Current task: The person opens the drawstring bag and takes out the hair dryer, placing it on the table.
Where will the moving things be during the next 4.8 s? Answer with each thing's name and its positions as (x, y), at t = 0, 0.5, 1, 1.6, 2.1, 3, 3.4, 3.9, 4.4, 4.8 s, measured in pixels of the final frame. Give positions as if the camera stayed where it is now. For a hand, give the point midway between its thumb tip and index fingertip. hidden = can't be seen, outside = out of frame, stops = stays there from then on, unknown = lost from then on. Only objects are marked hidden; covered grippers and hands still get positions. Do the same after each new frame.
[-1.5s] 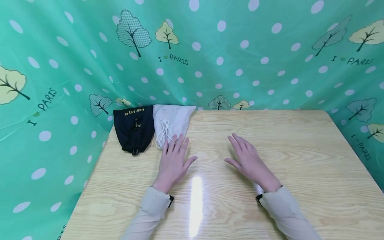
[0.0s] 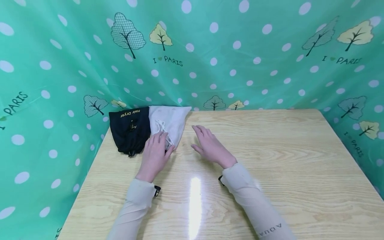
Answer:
light grey drawstring bag: (168, 123) (168, 123) (168, 123) (167, 121) (167, 121) (168, 121) (170, 123) (176, 124) (180, 124) (180, 124)
black hair dryer: hidden hidden (163, 152) (163, 152) (163, 152) (164, 152) (167, 153) (173, 155) (178, 156) (178, 156)
left hand: (168, 140) (163, 137) (158, 132) (156, 132) (157, 132) (159, 134) (162, 135) (169, 136) (173, 137) (174, 137)
right hand: (190, 136) (178, 135) (169, 130) (163, 129) (162, 132) (163, 134) (166, 135) (172, 136) (177, 137) (177, 138)

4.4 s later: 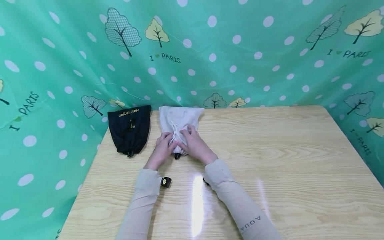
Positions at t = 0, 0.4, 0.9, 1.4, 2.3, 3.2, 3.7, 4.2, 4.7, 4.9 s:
light grey drawstring bag: (179, 123) (179, 123) (186, 124) (195, 124) (208, 125) (215, 125) stops
black hair dryer: (177, 156) (177, 156) (184, 156) (194, 157) (209, 157) (217, 156) stops
left hand: (173, 137) (173, 137) (181, 137) (191, 137) (207, 137) (214, 136) (213, 136) (213, 143) stops
right hand: (176, 137) (176, 137) (183, 137) (193, 138) (209, 139) (217, 137) (220, 134) (222, 141) stops

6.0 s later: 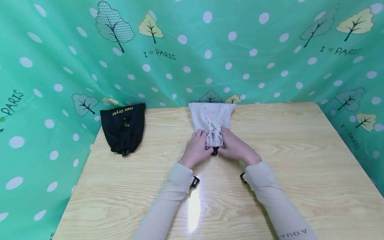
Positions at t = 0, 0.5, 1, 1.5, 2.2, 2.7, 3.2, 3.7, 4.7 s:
left hand: (209, 141) (207, 141) (206, 140) (206, 140) (205, 140) (202, 139) (200, 140) (200, 140) (198, 142)
right hand: (219, 137) (220, 136) (219, 136) (220, 137) (220, 137) (225, 136) (227, 137) stops

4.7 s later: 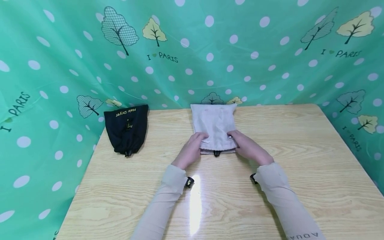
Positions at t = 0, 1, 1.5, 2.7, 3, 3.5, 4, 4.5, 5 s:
black hair dryer: (217, 153) (217, 153) (217, 153) (217, 153) (217, 153) (219, 155) (222, 155) (225, 154) (226, 153)
left hand: (200, 143) (198, 144) (198, 145) (207, 142) (204, 144) (204, 145) (205, 148) (206, 149) (208, 149)
right hand: (231, 140) (233, 140) (236, 141) (227, 140) (222, 139) stops

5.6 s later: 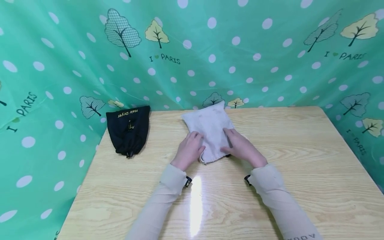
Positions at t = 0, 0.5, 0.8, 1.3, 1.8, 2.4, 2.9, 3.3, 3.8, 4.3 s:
left hand: (202, 143) (203, 148) (204, 151) (198, 138) (187, 122) (187, 125) (186, 129) (186, 132) (188, 126) (189, 129)

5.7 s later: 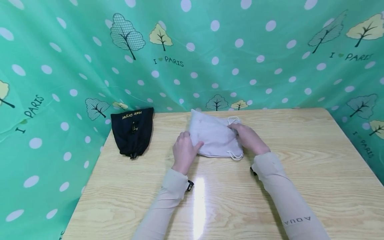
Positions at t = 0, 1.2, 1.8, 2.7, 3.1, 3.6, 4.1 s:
left hand: (194, 139) (185, 129) (187, 128) (185, 130) (184, 131) (183, 132) (188, 127)
right hand: (231, 131) (245, 133) (239, 134) (240, 132) (243, 133) (250, 133) (246, 131)

